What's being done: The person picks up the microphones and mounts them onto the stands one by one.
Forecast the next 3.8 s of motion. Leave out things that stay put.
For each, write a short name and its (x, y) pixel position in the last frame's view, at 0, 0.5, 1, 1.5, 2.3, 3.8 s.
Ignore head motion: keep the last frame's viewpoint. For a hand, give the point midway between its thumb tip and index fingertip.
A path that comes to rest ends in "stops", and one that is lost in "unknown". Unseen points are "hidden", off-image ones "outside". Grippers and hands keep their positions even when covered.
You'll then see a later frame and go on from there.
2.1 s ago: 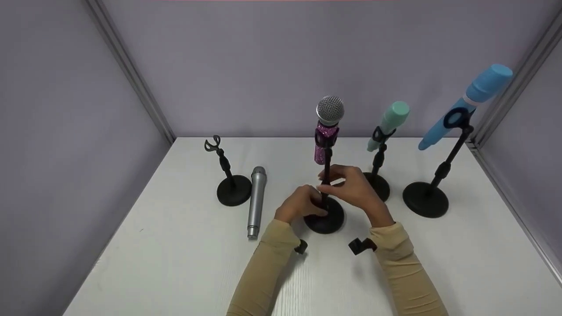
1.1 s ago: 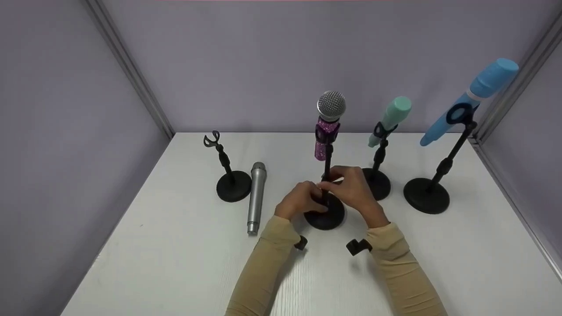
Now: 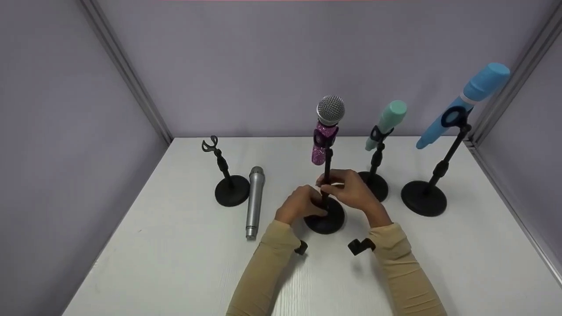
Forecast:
black stand with pink glitter microphone: (328, 170) (327, 178) stops

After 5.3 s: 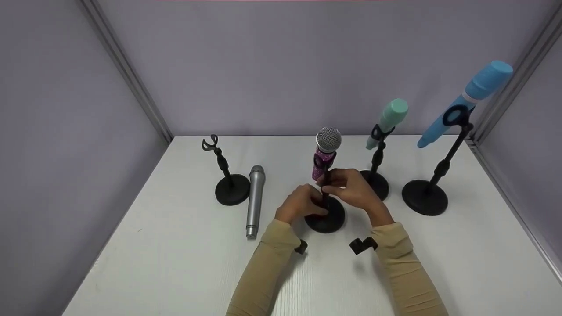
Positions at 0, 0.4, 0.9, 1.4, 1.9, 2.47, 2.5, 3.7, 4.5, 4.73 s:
left hand: (324, 210) (325, 210) (325, 211) (324, 211) (324, 210) (318, 205) stops
right hand: (320, 185) (320, 186) (320, 185) (320, 185) (320, 185) (329, 200) (330, 201) (331, 208) (333, 206) (332, 203)

